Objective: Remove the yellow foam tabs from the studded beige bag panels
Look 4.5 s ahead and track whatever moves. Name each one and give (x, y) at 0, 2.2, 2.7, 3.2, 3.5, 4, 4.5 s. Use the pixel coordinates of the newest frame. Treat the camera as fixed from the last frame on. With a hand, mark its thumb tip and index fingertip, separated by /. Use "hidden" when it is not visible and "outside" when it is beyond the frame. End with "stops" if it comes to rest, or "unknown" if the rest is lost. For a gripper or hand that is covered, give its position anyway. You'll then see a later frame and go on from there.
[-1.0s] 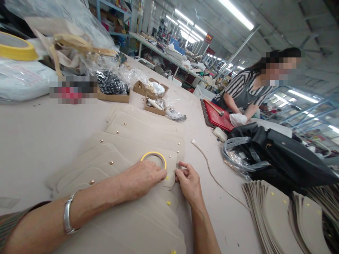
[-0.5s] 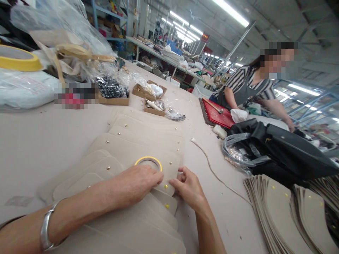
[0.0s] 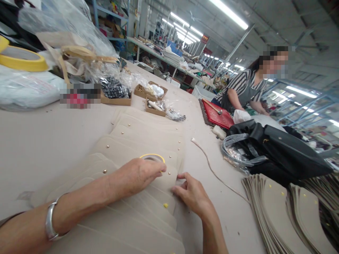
yellow tape roll: (152, 163) hidden (148, 163) (146, 156) (146, 152) (150, 161) (150, 166)
right hand: (175, 187)/(175, 180) (169, 173)/(167, 175) (172, 174)/(171, 177) (174, 166)/(172, 167) (175, 164)/(174, 167) (177, 165)/(174, 166) (165, 178)/(159, 179)

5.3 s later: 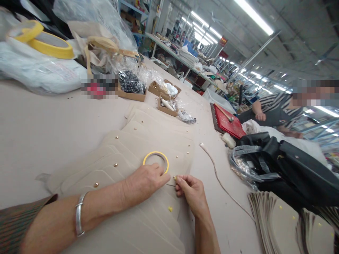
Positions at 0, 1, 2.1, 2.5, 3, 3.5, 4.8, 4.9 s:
yellow tape roll: (156, 164) (156, 164) (159, 162) (158, 163) (158, 162) (164, 163) (153, 156) (153, 157)
left hand: (161, 178)/(161, 183) (159, 179)/(161, 183) (166, 172)/(174, 160) (165, 174)/(174, 163) (166, 173)/(174, 165) (169, 175)/(177, 166) (159, 170)/(160, 174) (158, 172)/(160, 175)
right hand: (178, 177)/(176, 181) (175, 177)/(172, 181) (183, 172)/(179, 170) (183, 173)/(178, 171) (178, 174)/(173, 174) (182, 175)/(178, 167) (179, 151)/(178, 155) (178, 150)/(177, 154)

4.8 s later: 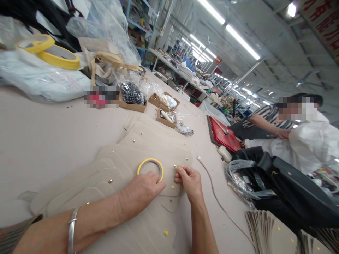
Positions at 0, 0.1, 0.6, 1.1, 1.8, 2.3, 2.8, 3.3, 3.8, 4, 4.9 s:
yellow tape roll: (150, 171) (150, 171) (150, 171) (149, 172) (147, 182) (154, 180) (151, 179) (162, 179) (167, 178) (169, 178) (157, 178)
small yellow tab: (175, 167) (175, 166) hidden hidden (180, 184) (167, 214) hidden hidden hidden hidden hidden
left hand: (156, 187)/(157, 191) (155, 189)/(157, 192) (153, 189)/(156, 192) (154, 188)/(156, 191) (160, 202)/(156, 204) (161, 191)/(159, 198) (152, 202)/(157, 203) (168, 198)/(180, 182) (173, 196)/(184, 185) (175, 197)/(181, 191) (162, 200)/(161, 202)
right hand: (178, 166)/(176, 170) (177, 165)/(175, 169) (176, 166)/(176, 165) (176, 165)/(174, 168) (184, 185)/(181, 185) (173, 225)/(171, 240) (166, 185)/(166, 188) (180, 203)/(174, 195) (182, 198)/(176, 198) (184, 198)/(178, 198) (176, 191)/(175, 197)

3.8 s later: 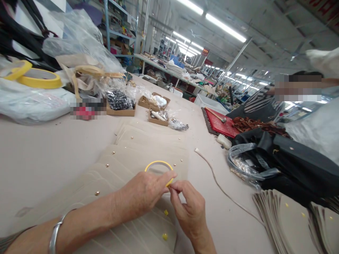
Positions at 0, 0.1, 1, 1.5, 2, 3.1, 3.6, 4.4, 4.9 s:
yellow tape roll: (159, 174) (161, 174) (154, 176) (153, 176) (151, 174) (156, 175) (156, 172) (152, 175) (150, 176)
left hand: (167, 189)/(176, 178) (169, 190)/(174, 184) (161, 196)/(159, 198) (160, 196)/(159, 199) (156, 190)/(158, 193) (161, 194)/(172, 189) (160, 189)/(165, 196) (158, 191)/(159, 195) (157, 191)/(159, 195)
right hand: (175, 189)/(168, 191) (178, 189)/(171, 191) (173, 185)/(173, 191) (177, 187)/(176, 187) (173, 188)/(170, 192) (170, 191)/(163, 196) (173, 185)/(171, 191) (174, 182)/(173, 187) (176, 187)/(174, 190)

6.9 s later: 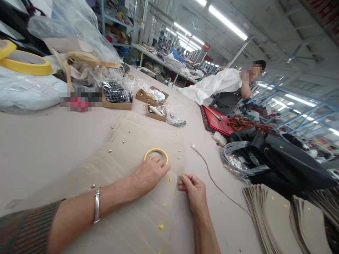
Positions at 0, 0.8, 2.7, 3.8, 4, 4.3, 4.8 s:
yellow tape roll: (156, 159) (155, 167) hidden (154, 164) (153, 165) (152, 165) (156, 164)
left hand: (163, 170)/(164, 173) (156, 179)/(161, 184) unknown
right hand: (183, 174)/(182, 177) (175, 182)/(174, 188) (173, 180)/(168, 183) (174, 171)/(173, 174) (177, 171)/(179, 171) (175, 172)/(172, 174) (175, 178)/(171, 174)

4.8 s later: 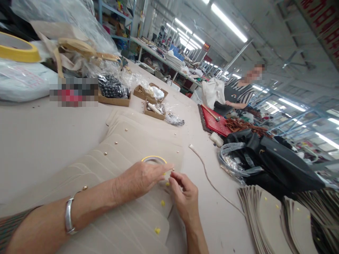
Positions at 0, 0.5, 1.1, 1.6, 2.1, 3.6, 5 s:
yellow tape roll: (154, 165) (153, 166) (153, 163) (151, 160) (153, 157) (146, 154) (148, 143)
left hand: (163, 177)/(172, 167) (162, 178)/(163, 182) (163, 177)/(161, 182) (160, 173)/(158, 176) (158, 172)/(157, 172) (155, 165)/(155, 167) (153, 153)/(155, 154)
right hand: (173, 180)/(169, 175) (170, 180)/(165, 182) (167, 175)/(166, 185) (178, 171)/(176, 175) (173, 169)/(170, 175) (171, 180)/(169, 186) (175, 174)/(176, 167)

